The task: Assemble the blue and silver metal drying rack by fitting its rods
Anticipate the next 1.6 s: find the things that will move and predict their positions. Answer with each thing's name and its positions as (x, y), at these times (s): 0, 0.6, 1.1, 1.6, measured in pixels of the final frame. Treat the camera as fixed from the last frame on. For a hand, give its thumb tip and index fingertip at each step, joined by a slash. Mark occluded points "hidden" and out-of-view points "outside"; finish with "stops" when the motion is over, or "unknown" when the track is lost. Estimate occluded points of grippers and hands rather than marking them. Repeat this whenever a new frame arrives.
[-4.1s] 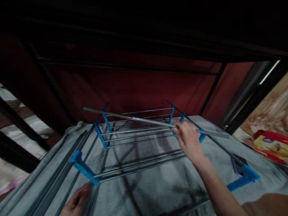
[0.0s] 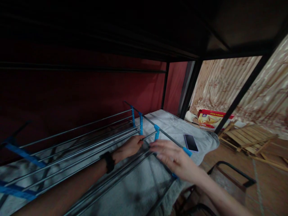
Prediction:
silver metal rod: (97, 161) (99, 167) (98, 171) (86, 179)
blue and silver drying rack: (99, 153) (98, 160) (98, 165) (93, 168)
right hand: (158, 155)/(149, 150) (154, 130)/(154, 131) (152, 131)/(151, 134) (153, 133)/(152, 134)

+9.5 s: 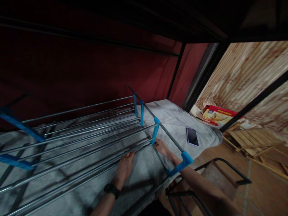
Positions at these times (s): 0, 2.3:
blue and silver drying rack: (101, 147) (108, 144)
left hand: (130, 159)/(135, 153) outside
right hand: (154, 145)/(149, 145) (94, 186)/(83, 186)

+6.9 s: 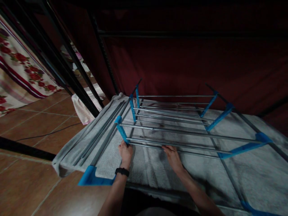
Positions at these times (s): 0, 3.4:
blue and silver drying rack: (176, 131) (163, 126)
right hand: (167, 151)/(160, 148) (214, 158)/(212, 155)

